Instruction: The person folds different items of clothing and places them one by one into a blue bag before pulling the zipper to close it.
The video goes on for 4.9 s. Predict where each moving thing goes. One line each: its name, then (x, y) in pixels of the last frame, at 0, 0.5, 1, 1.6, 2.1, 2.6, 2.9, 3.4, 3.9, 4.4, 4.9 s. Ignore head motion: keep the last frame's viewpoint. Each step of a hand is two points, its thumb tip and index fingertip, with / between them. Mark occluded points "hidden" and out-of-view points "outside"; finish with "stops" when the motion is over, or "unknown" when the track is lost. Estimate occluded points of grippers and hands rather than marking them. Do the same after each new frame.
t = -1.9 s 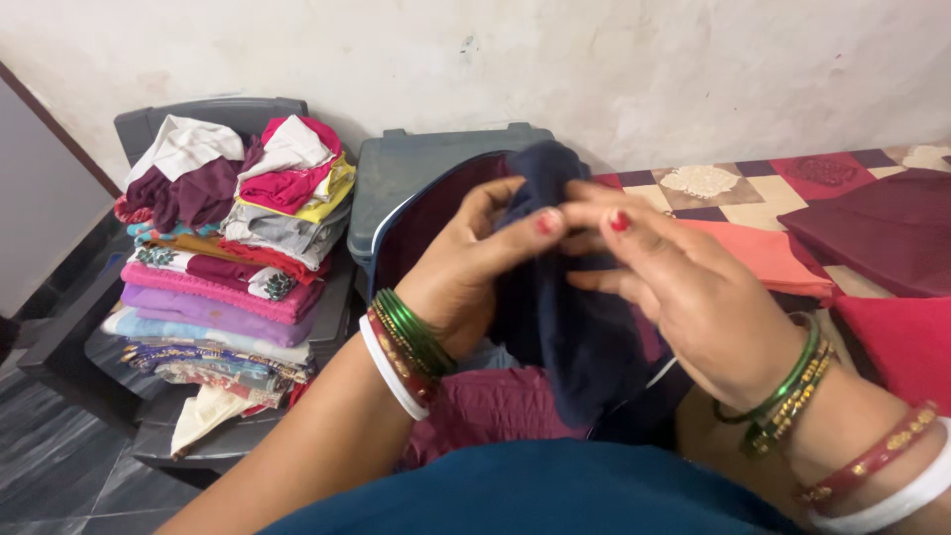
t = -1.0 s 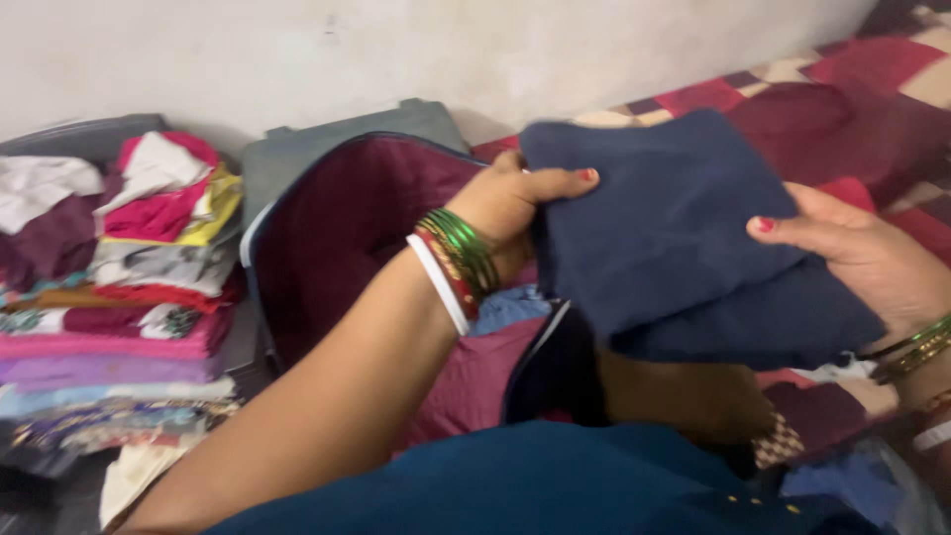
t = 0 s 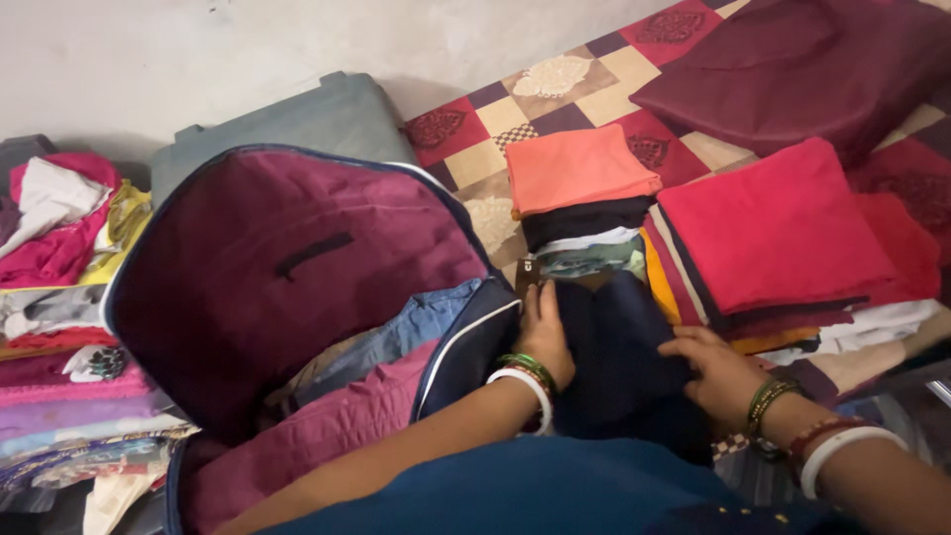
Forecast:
navy blue folded garment: (624, 357) (615, 353) (536, 410) (536, 410) (536, 410) (536, 410) (536, 410) (536, 410) (536, 410) (536, 410) hidden
light blue denim jeans: (398, 334) (398, 334) (398, 334) (394, 348) outside (80, 426) (188, 344) (441, 320) (644, 375) (696, 371) (667, 356)
navy bag with maroon lining: (312, 327) (312, 327) (312, 327) (304, 337) (310, 389) (296, 336) stops
left hand: (560, 346)/(547, 275) (558, 300)/(563, 251) (382, 355)/(364, 339) (400, 362)/(401, 338) (134, 263)/(193, 249) (97, 291)/(130, 252) (135, 213)/(136, 178) (367, 136)/(310, 140) (591, 104)/(604, 144) (571, 207)/(591, 214) (506, 256)/(614, 281)
right hand: (689, 389)/(658, 350) (653, 367)/(664, 345) (484, 304)/(502, 263) (422, 380)/(431, 344) (387, 337)/(398, 317) (316, 240)/(313, 178) (311, 212)/(297, 21) (586, 279)/(627, 228) (698, 356)/(698, 260) (707, 329)/(681, 300) (754, 295)/(732, 311)

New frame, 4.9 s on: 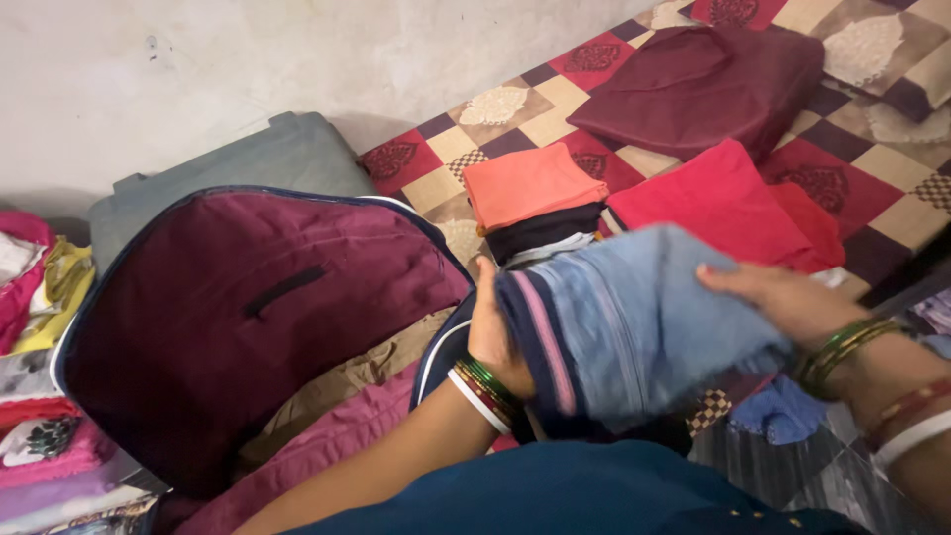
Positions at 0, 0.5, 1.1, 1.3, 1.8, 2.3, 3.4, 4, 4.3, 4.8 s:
light blue denim jeans: (639, 327) (601, 342) (604, 346) (594, 343) (606, 351) (588, 351) (524, 437) stops
khaki trousers: (342, 386) (342, 386) (342, 386) (342, 386) (342, 386) (342, 386) (376, 370) (230, 339) (182, 333) (334, 291)
navy bag with maroon lining: (275, 357) (275, 357) (275, 357) (275, 357) (275, 357) (275, 357) (290, 343) (316, 369) (304, 357) (304, 357)
left hand: (481, 257)/(582, 271) (545, 351)/(516, 298) (522, 331)/(515, 311) (505, 313)/(497, 297) (551, 348)/(505, 316) (519, 327)/(522, 312) (400, 374)/(392, 369) (222, 278)/(226, 256) (155, 239)/(135, 162) (195, 200)/(99, 32)
right hand: (705, 267)/(689, 287) (655, 352)/(650, 335) (656, 333)/(633, 321) (648, 309)/(613, 316) (663, 327)/(657, 320) (605, 378)/(598, 344) (453, 390)/(431, 351) (435, 345)/(434, 321) (414, 265)/(385, 217) (510, 146)/(502, 150)

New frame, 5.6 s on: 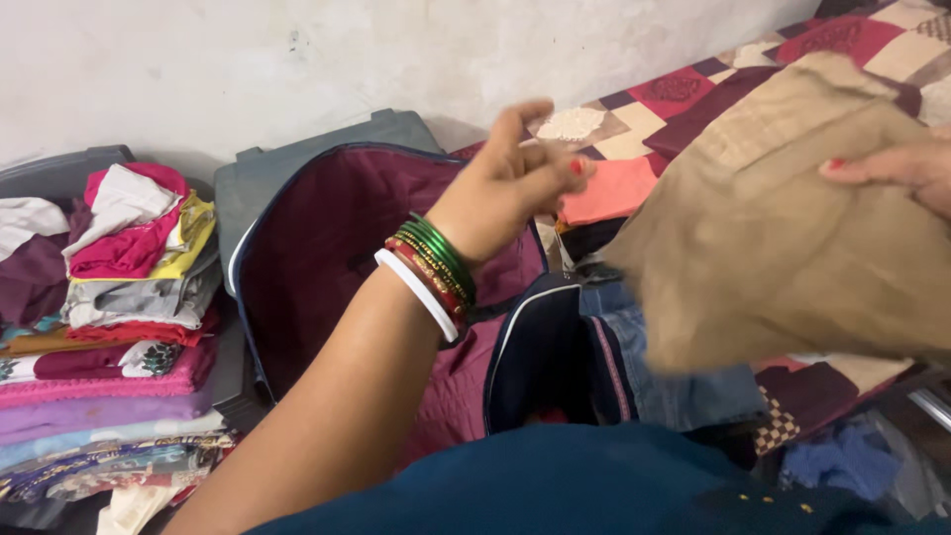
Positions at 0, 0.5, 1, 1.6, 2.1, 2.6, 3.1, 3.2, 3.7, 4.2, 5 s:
khaki trousers: (780, 230) (660, 315) (671, 345) stops
black trousers: hidden (409, 348) (409, 348) (409, 348) (517, 295) (513, 298) (468, 236) (454, 207) (368, 204) (387, 228) (402, 300)
navy bag with maroon lining: (416, 312) (416, 312) (416, 312) (416, 312) (402, 259) (402, 254) (398, 301) stops
left hand: (572, 170)/(550, 111) (627, 348)/(625, 354) (627, 399)/(615, 386) (425, 320)/(431, 318) (500, 329)/(495, 296) (490, 339)/(492, 314) (443, 290)/(442, 262) (436, 268)/(430, 241) (396, 235)/(411, 163) (421, 180)/(385, 127) (441, 233)/(427, 214)
right hand: (827, 133)/(809, 130) (686, 343)/(641, 321) (640, 408)/(639, 354) (567, 304)/(562, 263) (539, 309)/(542, 305) (544, 301)/(544, 296) (541, 304)/(543, 262) (533, 294)/(549, 217) (504, 257)/(495, 118) (502, 209)/(480, 80) (515, 297)/(463, 213)

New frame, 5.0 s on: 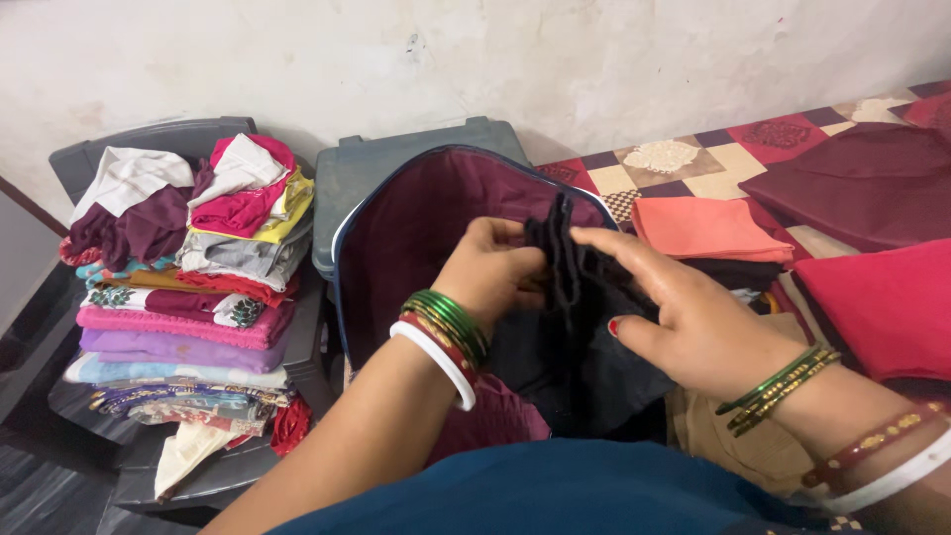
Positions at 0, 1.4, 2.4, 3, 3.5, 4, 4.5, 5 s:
black trousers: (572, 327) (593, 288) (622, 279) (594, 250) (599, 256) (703, 152) (817, 239) (895, 231)
left hand: (542, 252)/(526, 230) (29, 237)/(37, 235) (616, 218)/(572, 182) (551, 181)/(533, 128) (567, 182)/(564, 37) (594, 231)/(594, 138) (708, 186)/(765, 150) (756, 182)/(807, 120)
right hand: (620, 332)/(577, 236) (908, 214)/(901, 187) (651, 190)/(641, 157) (620, 180)/(608, 140) (593, 212)/(604, 60) (755, 28)/outside outside/(913, 13) outside/(886, 221)

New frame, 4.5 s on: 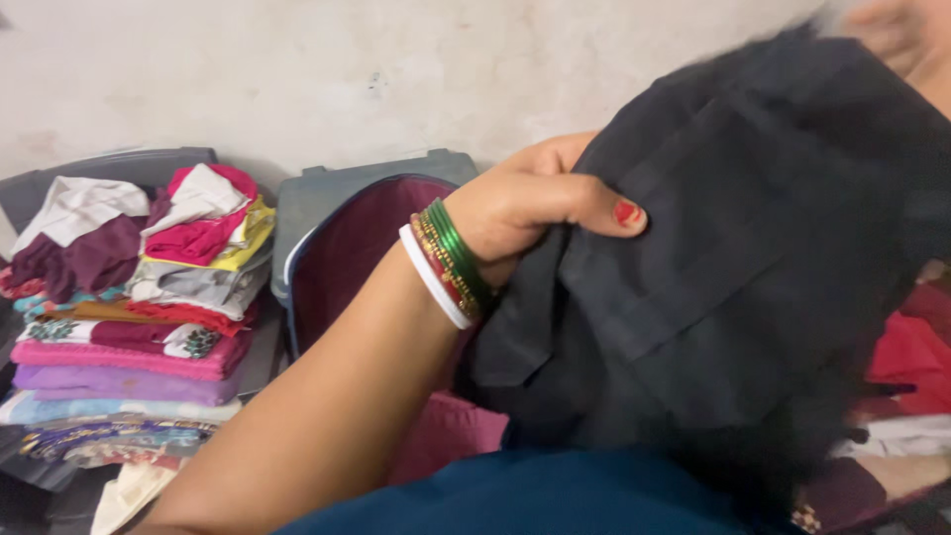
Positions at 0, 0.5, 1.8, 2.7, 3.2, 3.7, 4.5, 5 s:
black trousers: (721, 267) (776, 262) (765, 245) (702, 374) (706, 382) (689, 394) stops
navy bag with maroon lining: (423, 334) (423, 334) (423, 334) (423, 334) (423, 334) (458, 345) (461, 368) (474, 356)
left hand: (619, 223)/(668, 190) (676, 215)/(715, 162) (650, 271)/(725, 318) (670, 406)/(665, 378) (538, 308)/(544, 311) (453, 463)/(460, 469) (398, 486)/(401, 488) (303, 381)/(339, 374)
right hand: (813, 60)/(803, 69) (905, 198)/(800, 248) (786, 322)/(781, 278) (709, 424)/(696, 375) (700, 431)/(699, 390) (608, 417)/(564, 387) (627, 369)/(632, 369) (672, 316)/(663, 293)

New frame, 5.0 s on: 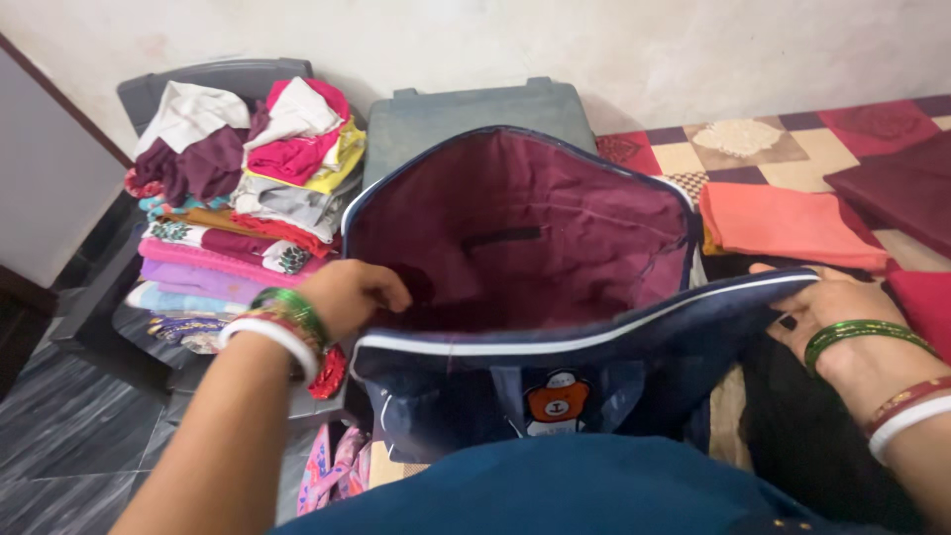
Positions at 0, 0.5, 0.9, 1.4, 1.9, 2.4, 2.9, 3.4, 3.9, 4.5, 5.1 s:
navy bag with maroon lining: (542, 305) (535, 306) (437, 237) (416, 297) (449, 284) (452, 292) (482, 292) (501, 287) (528, 290) (542, 278) (522, 251)
left hand: (365, 303)/(401, 301) (380, 362)/(380, 329) (279, 157)/(250, 118) (538, 250)/(556, 217) (482, 259)/(465, 197) (426, 194)/(347, 115) (421, 209)/(357, 140) (462, 184)/(415, 128) (501, 189)/(445, 137) (489, 174)/(429, 117) (382, 106)/(334, 64)
right hand: (782, 291)/(776, 263) (755, 276)/(743, 261) (727, 246)/(730, 187) (571, 247)/(531, 183) (562, 270)/(532, 221) (543, 281)/(504, 242) (547, 253)/(557, 258) (584, 254)/(581, 243) (607, 241)/(610, 247) (671, 191)/(669, 207) (790, 163)/(777, 180)

